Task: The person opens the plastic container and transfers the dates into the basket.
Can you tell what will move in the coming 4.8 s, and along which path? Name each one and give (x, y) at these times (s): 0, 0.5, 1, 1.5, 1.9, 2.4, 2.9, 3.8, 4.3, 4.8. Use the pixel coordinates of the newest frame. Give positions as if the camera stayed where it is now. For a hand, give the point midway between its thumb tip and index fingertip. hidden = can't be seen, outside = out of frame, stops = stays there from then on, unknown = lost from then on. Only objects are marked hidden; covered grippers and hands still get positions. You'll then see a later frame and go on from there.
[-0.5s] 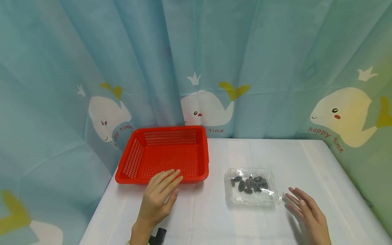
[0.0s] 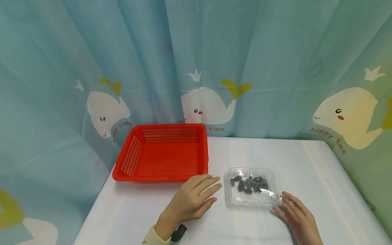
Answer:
clear plastic clamshell container: (252, 186) (252, 186) (252, 186) (251, 180) stops
left hand: (219, 191) (240, 191) (245, 188) (246, 185) (249, 185) (263, 191) (271, 193) (277, 193) (276, 192) (274, 191)
right hand: (286, 198) (283, 199) (281, 198) (279, 193) stops

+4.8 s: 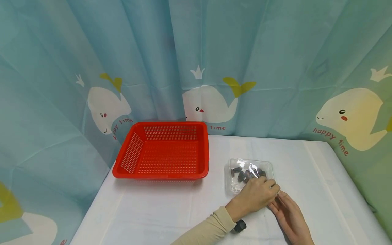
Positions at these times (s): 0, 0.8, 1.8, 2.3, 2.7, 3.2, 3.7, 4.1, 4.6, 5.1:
left hand: (275, 191) (276, 194) (277, 194) (262, 188) (253, 187) (245, 188) (238, 186) (235, 186) stops

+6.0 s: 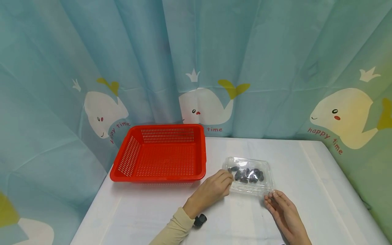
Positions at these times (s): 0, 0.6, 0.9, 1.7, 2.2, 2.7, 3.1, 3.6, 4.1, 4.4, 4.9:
clear plastic clamshell container: (247, 176) (247, 176) (249, 175) (250, 170) (250, 167) stops
left hand: (230, 183) (232, 183) (233, 180) (237, 151) (233, 139) (231, 137) (229, 143) (229, 149) stops
right hand: (272, 193) (274, 193) (274, 192) (276, 182) stops

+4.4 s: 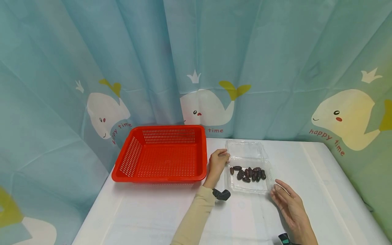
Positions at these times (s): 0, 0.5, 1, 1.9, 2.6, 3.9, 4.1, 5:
small bunch of dark dates: (241, 174) (241, 174) (241, 174) hidden hidden hidden hidden (248, 170)
left hand: (228, 153) (231, 152) (241, 159) (250, 169) (248, 169) (244, 177) (244, 176) (250, 172)

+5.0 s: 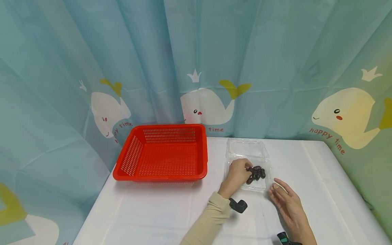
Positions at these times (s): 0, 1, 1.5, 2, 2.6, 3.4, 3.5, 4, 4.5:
small bunch of dark dates: (248, 168) (242, 152) (229, 143) (208, 134) (194, 137) (180, 142) (180, 144) (179, 147) (179, 149)
left hand: (251, 171) (244, 150) (229, 140) (208, 131) (193, 134) (180, 140) (180, 141) (180, 145) (180, 146)

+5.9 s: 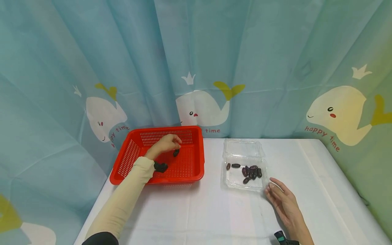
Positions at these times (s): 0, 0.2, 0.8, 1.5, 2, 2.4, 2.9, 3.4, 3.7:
left hand: (180, 146) (185, 145) (204, 145) (229, 161) (238, 163) (240, 165) (244, 170) (245, 171) (246, 172)

